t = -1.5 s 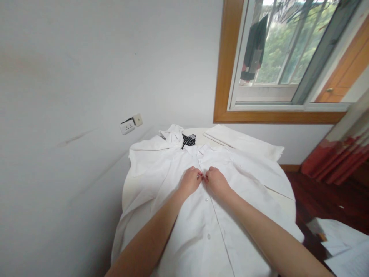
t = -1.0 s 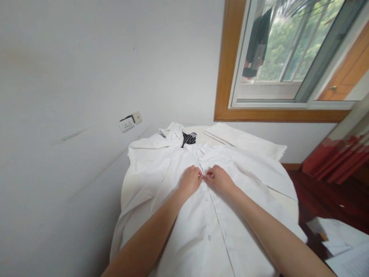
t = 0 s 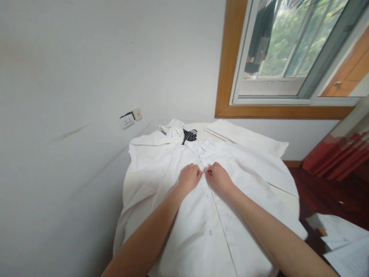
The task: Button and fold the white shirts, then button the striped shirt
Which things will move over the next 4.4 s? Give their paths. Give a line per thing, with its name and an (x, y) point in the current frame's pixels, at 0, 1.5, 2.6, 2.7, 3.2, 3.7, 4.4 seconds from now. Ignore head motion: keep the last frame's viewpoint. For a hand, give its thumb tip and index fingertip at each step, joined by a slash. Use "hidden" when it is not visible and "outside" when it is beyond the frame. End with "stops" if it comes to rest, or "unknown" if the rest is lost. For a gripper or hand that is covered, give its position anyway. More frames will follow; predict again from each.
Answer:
left hand: (201, 172)/(200, 173) (202, 169)/(202, 173) (200, 171)/(200, 175) (200, 170)/(200, 174) (201, 170)/(200, 175) (201, 171)/(200, 174) (201, 170)/(201, 163)
right hand: (209, 172)/(208, 174) (208, 172)/(206, 174) (205, 172)/(204, 174) (205, 172)/(204, 174) (205, 169)/(206, 173) (205, 168)/(205, 173) (213, 169)/(216, 160)

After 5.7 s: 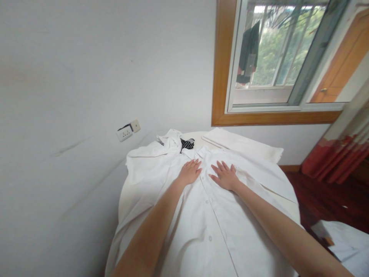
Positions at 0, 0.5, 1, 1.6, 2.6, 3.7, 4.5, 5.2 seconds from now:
left hand: (201, 169)/(202, 162) (202, 171)/(204, 168) (202, 183)/(203, 174) (204, 193)/(206, 195) (207, 203)/(207, 202) (207, 203)/(209, 206) stops

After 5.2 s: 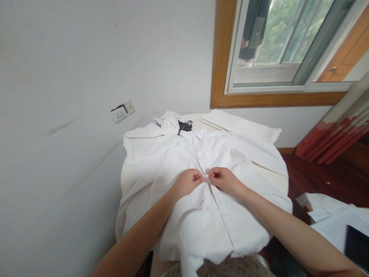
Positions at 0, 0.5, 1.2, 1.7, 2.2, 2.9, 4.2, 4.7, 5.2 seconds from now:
left hand: (204, 179)/(203, 182) (203, 179)/(204, 182) (201, 178)/(203, 183) (203, 177)/(201, 184) (203, 175)/(200, 182) (202, 179)/(200, 181) (195, 177)/(194, 165) (196, 168)/(193, 157) (202, 168)/(203, 169)
right hand: (210, 180)/(207, 180) (209, 179)/(206, 180) (205, 180)/(206, 179) (207, 178)/(205, 179) (205, 175)/(209, 181) (205, 174)/(207, 181) (217, 170)/(218, 158) (215, 160)/(216, 151) (213, 154)/(214, 146)

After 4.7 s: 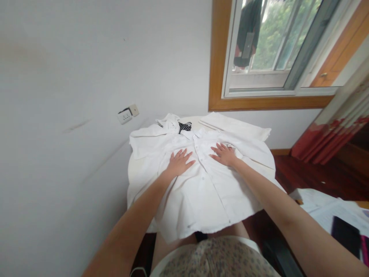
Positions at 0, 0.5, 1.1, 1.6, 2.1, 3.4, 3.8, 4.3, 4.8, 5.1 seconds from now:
left hand: (194, 162)/(192, 153) (199, 161)/(200, 163) (203, 173)/(202, 172) (205, 173)/(202, 171) (202, 171)/(200, 174) (203, 172)/(202, 174) (202, 172)/(202, 175) (200, 171)/(200, 177) (200, 171)/(200, 176) (202, 169)/(200, 175)
right hand: (211, 156)/(212, 149) (210, 151)/(210, 144) (210, 170)/(210, 170) (213, 172)/(212, 175) (209, 171)/(206, 172) (207, 173)/(204, 174) (207, 173)/(204, 177) (205, 173)/(204, 174) (205, 173)/(204, 173) (205, 169)/(206, 172)

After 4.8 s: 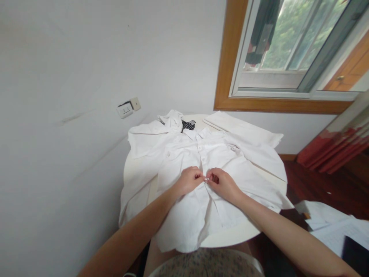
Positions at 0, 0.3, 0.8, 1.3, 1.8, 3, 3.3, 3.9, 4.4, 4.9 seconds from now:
white long-sleeved button-up shirt: (206, 180) (206, 180) (206, 179) (206, 179) (207, 180) (211, 185) (212, 183) (211, 183) (210, 191) (206, 191)
left hand: (203, 177)/(202, 182) (205, 175)/(202, 182) (206, 177)/(203, 181) (203, 173)/(204, 176) (207, 202)/(205, 197) (195, 197)/(198, 186) (194, 197)/(197, 182) (191, 192)/(196, 179) (184, 207)/(191, 190) (183, 234)/(189, 205)
right hand: (208, 180)/(207, 180) (209, 176)/(209, 179) (210, 176)/(210, 180) (216, 169)/(213, 172) (224, 182)/(220, 170) (251, 209)/(242, 191) (252, 207)/(245, 189) (225, 232)/(212, 227) (222, 268)/(209, 257) (223, 199)/(219, 179)

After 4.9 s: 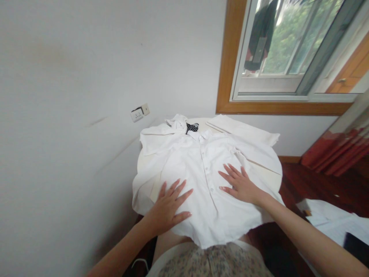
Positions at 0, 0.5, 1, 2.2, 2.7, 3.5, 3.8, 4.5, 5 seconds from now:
left hand: (188, 216)/(193, 192) (201, 185)/(203, 179) (194, 188)/(195, 173) (200, 177)/(201, 165) (199, 154)/(200, 150) (196, 157)/(191, 149) (196, 153)/(192, 149) (193, 148)/(190, 142) (192, 150)/(187, 143)
right hand: (223, 189)/(220, 173) (225, 172)/(222, 168) (227, 173)/(228, 162) (214, 161)/(216, 153) (213, 149)/(214, 147) (215, 152)/(218, 146) (214, 154)/(219, 149) (212, 144)/(216, 140) (212, 147)/(218, 142)

